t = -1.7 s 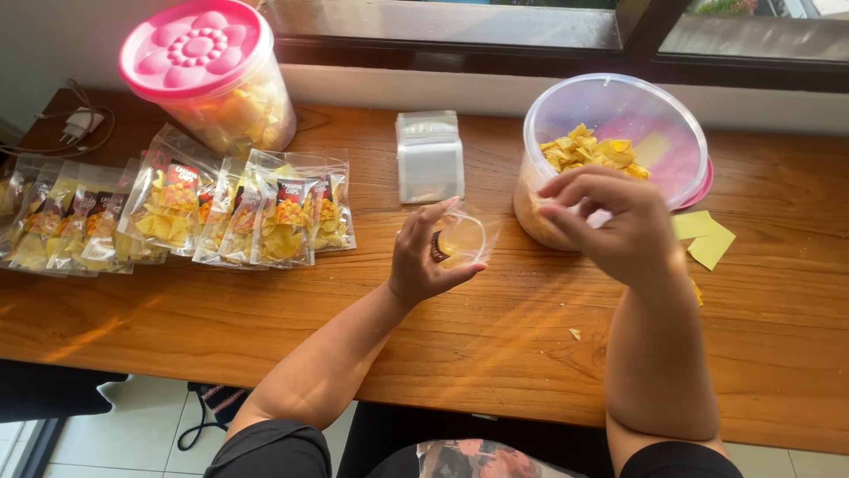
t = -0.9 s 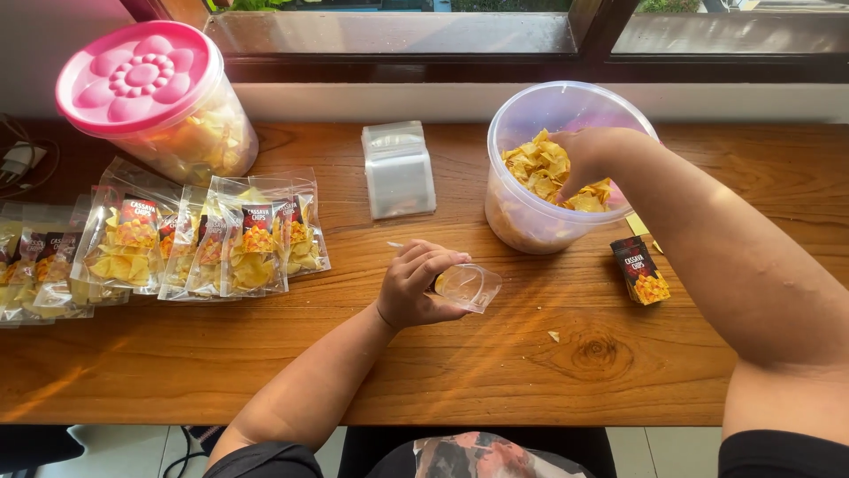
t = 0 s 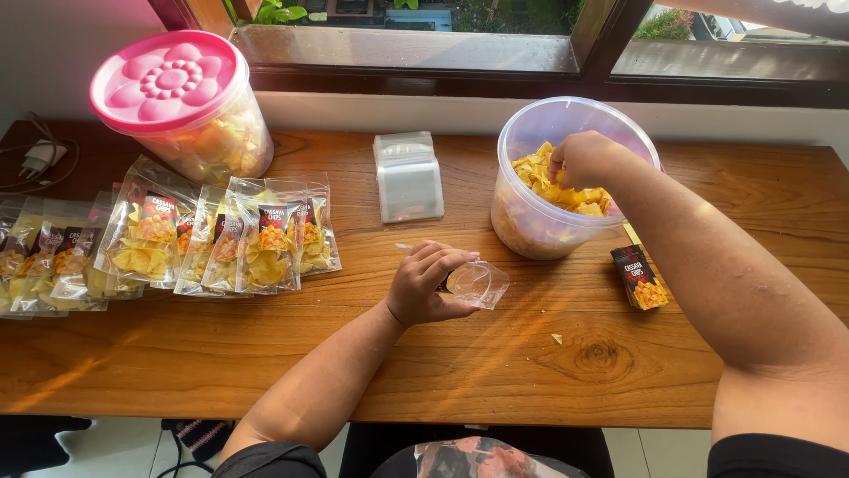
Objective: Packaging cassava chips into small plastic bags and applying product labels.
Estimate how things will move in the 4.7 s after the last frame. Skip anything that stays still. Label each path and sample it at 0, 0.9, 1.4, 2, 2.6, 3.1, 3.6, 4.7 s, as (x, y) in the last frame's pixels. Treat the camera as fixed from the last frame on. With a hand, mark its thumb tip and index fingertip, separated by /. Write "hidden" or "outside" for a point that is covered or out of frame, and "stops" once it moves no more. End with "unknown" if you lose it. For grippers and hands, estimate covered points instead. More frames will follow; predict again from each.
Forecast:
labelled clear zip bag: (471, 283) (472, 282) (475, 254) (495, 254) (501, 263) (492, 252) stops
pinch of cassava chips: hidden hidden (593, 166) (540, 233) (525, 252) hidden hidden hidden
left hand: (482, 301)/(474, 259) (483, 300)/(474, 257) (499, 273)/(477, 223) (521, 272)/(492, 224) (525, 282)/(501, 226) (516, 273)/(485, 224) (523, 280)/(494, 227) (521, 280)/(493, 226)
right hand: (563, 192)/(548, 180) (569, 206)/(553, 179) (580, 175)/(574, 161) (545, 238)/(544, 220) (526, 257)/(529, 249) (581, 187)/(586, 201) (521, 228)/(507, 182) (569, 183)/(575, 165)

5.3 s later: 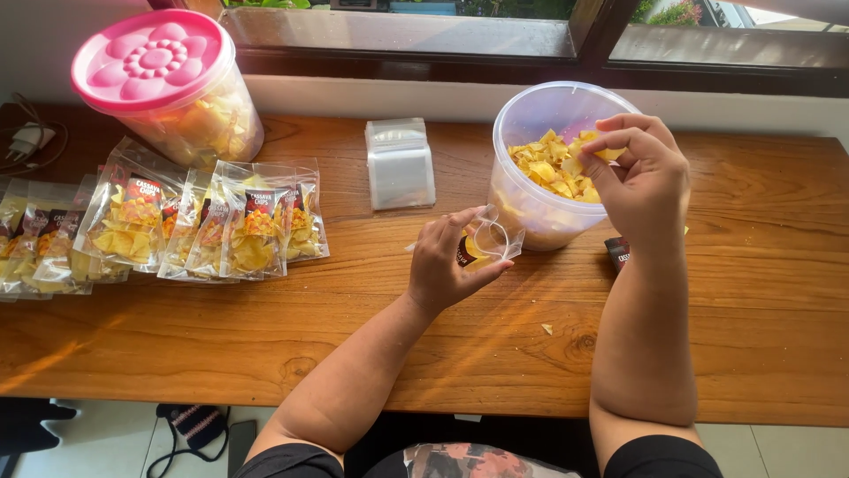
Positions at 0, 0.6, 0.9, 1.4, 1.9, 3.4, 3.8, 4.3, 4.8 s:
labelled clear zip bag: (484, 242) (479, 240) (469, 234) (458, 231) (468, 235) (474, 240) stops
pinch of cassava chips: (598, 147) (486, 234) hidden hidden hidden hidden hidden hidden hidden
large cassava chips: hidden hidden hidden hidden hidden (568, 163) (569, 153) (577, 137) (581, 140)
left hand: (512, 264)/(481, 210) (512, 259)/(475, 209) (497, 249)/(461, 212) (488, 244)/(443, 198) (498, 251)/(456, 202) (502, 257)/(466, 206) (502, 253)/(467, 209) stops
right hand: (587, 150)/(591, 151) (504, 226)/(503, 212) (559, 183)/(569, 189) (573, 225)/(546, 186) (565, 206)/(540, 187) (558, 182)/(558, 173) (578, 156)/(579, 154) (587, 144)/(593, 137) (595, 138)/(593, 131)

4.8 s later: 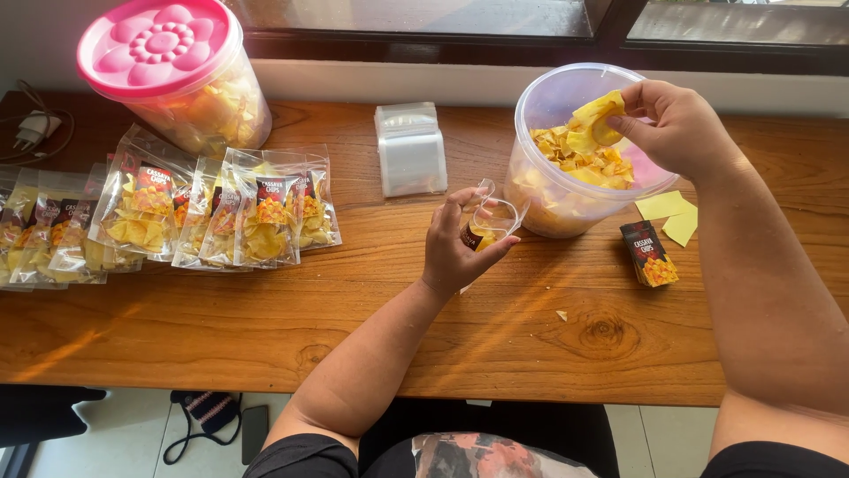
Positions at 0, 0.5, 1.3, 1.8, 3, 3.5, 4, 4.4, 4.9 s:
labelled clear zip bag: (490, 224) (495, 227) (483, 220) (488, 224) (476, 224) (466, 221) (374, 179) (368, 189) (385, 183)
large cassava chips: (596, 122) (589, 119) (510, 189) (506, 204) (475, 219) hidden hidden hidden hidden
small chip fragment: hidden hidden hidden (377, 274) (377, 274) (377, 274) (397, 270) (416, 266) (443, 260)
left hand: (516, 239)/(482, 197) (521, 246)/(485, 199) (517, 240)/(475, 189) (521, 241)/(480, 188) (521, 245)/(477, 198) (515, 234)/(466, 193) (372, 163)/(328, 153) (324, 169)/(334, 142) (416, 177)/(380, 156)
right hand: (611, 120)/(608, 114) (596, 120)/(604, 113) (512, 194)/(529, 184) (521, 201)/(521, 194) (487, 221)/(498, 221) (478, 212)/(484, 216) (467, 205)/(462, 204) (383, 297)/(385, 290) (460, 258)/(453, 254)

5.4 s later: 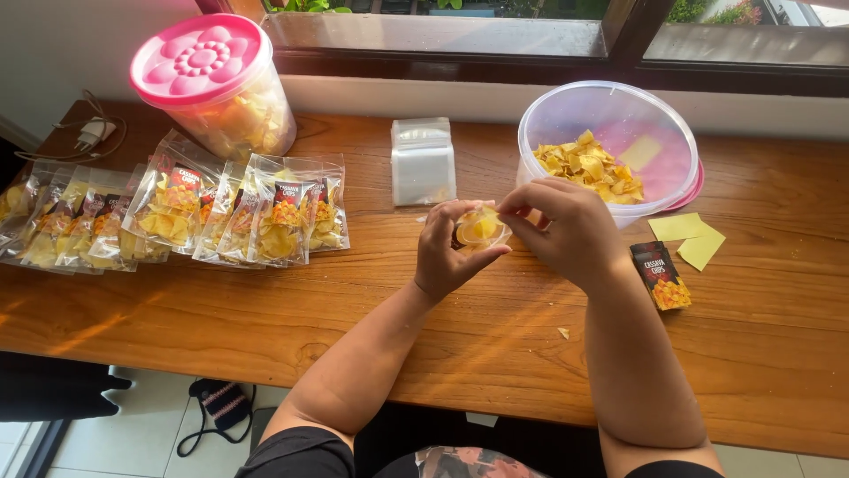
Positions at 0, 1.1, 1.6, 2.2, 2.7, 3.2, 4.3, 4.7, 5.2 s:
labelled clear zip bag: (479, 230) (449, 209) (481, 209) (496, 232) (494, 246) (495, 244) (498, 253) (497, 264) (495, 270)
left hand: (511, 253)/(476, 208) (439, 229)/(435, 182) (447, 258)/(458, 176) (480, 215)/(476, 217) (492, 237)/(490, 241) (487, 230)/(488, 234) (490, 224)/(485, 227) (502, 236)/(500, 235) (503, 241)/(496, 244)
right hand: (506, 215)/(504, 217) (452, 214)/(477, 160) (498, 204)/(519, 152) (525, 218)/(526, 188) (493, 255)/(509, 233) (495, 263)/(500, 231) (512, 231)/(518, 233) (506, 236)/(510, 237) (503, 242)/(513, 250)

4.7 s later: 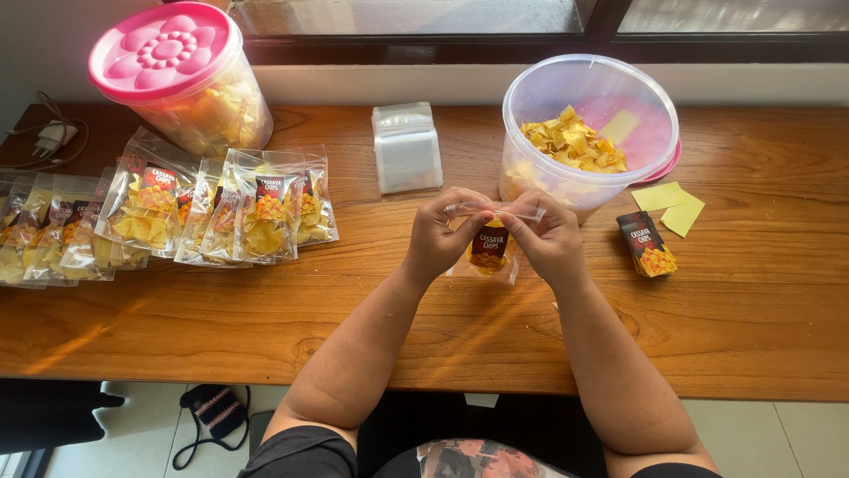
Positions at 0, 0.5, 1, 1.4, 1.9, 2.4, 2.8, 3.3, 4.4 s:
labelled clear zip bag: (490, 243) (488, 249) (458, 212) (462, 178) (327, 140) (344, 164) stops
left hand: (494, 213)/(492, 213) (496, 217)/(488, 221) (429, 170)/(444, 172) (489, 215)/(446, 172) (347, 164)/(310, 147) (356, 168)/(333, 145) (428, 200)/(423, 165) (424, 192)/(420, 166) (411, 182)/(423, 160)
right hand: (497, 213)/(502, 215) (495, 220)/(506, 227) (460, 250)/(473, 206) (483, 227)/(491, 192) (483, 227)/(485, 205) (478, 239)/(474, 221) (466, 245)/(468, 246) (461, 253)/(460, 244) (464, 261)/(461, 250)

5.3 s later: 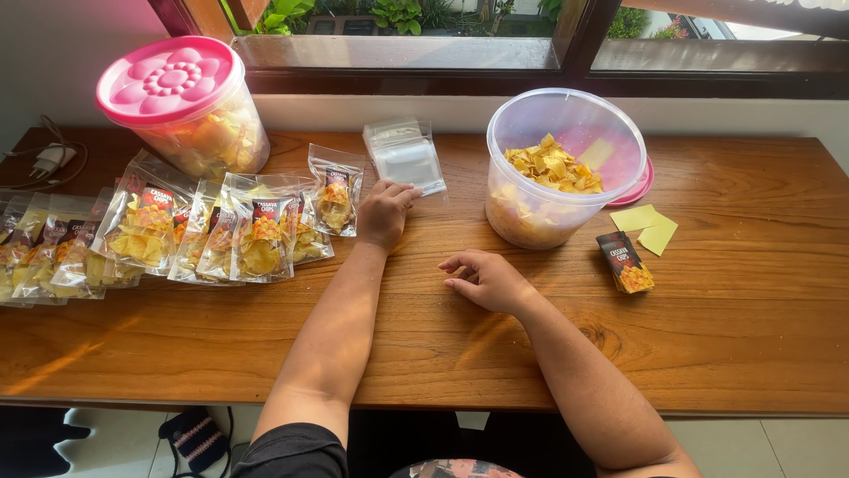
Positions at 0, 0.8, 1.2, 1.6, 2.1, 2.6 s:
unlabelled clear zip bag: (411, 165) (458, 212) (438, 217) (443, 240) (457, 260) (453, 266)
left hand: (410, 201)/(418, 194) (463, 205)/(439, 171) (422, 193)/(387, 158) (421, 207)/(415, 192) (448, 250)/(434, 203) (439, 256)/(437, 212)
right hand: (447, 281)/(445, 269) (488, 223)/(491, 231) (477, 244)/(477, 229) (485, 266)/(480, 244) (497, 270)/(496, 250) (450, 281)/(439, 254)

